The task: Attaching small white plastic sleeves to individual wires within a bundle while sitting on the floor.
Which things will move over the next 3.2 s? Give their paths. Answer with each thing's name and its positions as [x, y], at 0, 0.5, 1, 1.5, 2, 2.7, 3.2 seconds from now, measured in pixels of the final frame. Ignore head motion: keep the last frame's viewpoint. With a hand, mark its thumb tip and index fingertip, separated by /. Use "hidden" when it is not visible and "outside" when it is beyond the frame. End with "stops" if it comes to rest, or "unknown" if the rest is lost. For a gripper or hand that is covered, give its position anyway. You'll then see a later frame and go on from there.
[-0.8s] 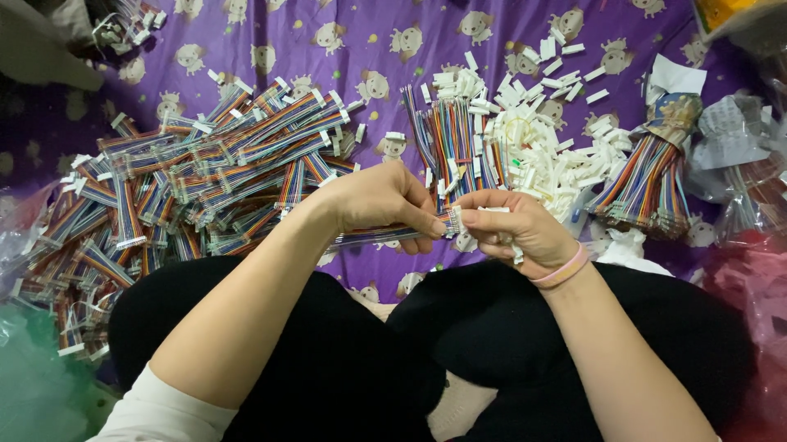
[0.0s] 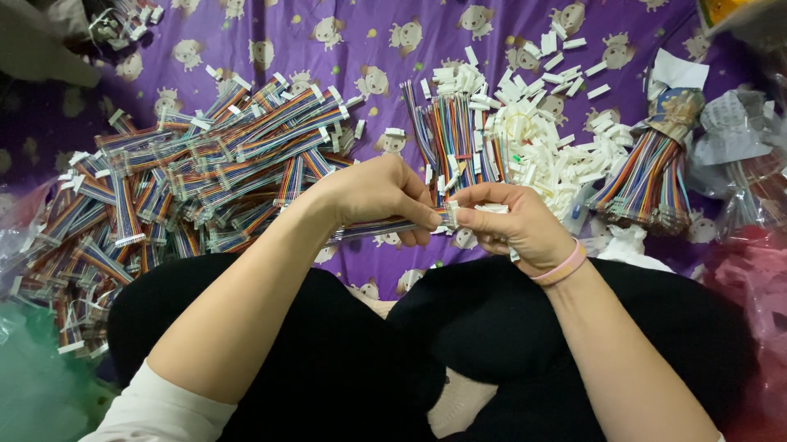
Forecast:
rainbow ribbon cable: [387, 226] [389, 232] [387, 231] [441, 210] [444, 194] hidden hidden
small white plastic connector sleeve: [453, 214] [455, 215] [459, 203] [452, 207] [458, 192] hidden hidden
handful of white plastic sleeves: [504, 233] [506, 237] [504, 233] [495, 234] [496, 236] [521, 201] [497, 218]
left hand: [436, 226]/[433, 226] [438, 227]/[436, 230] [447, 208]/[448, 218] [439, 216]/[426, 232] [447, 201]/[435, 212] [467, 206]/[438, 203] [443, 189]/[415, 208]
right hand: [457, 215]/[454, 202] [459, 216]/[453, 209] [464, 203]/[463, 197] [449, 209]/[452, 202] [459, 195]/[459, 191] [510, 150]/[497, 160] [468, 172]/[477, 212]

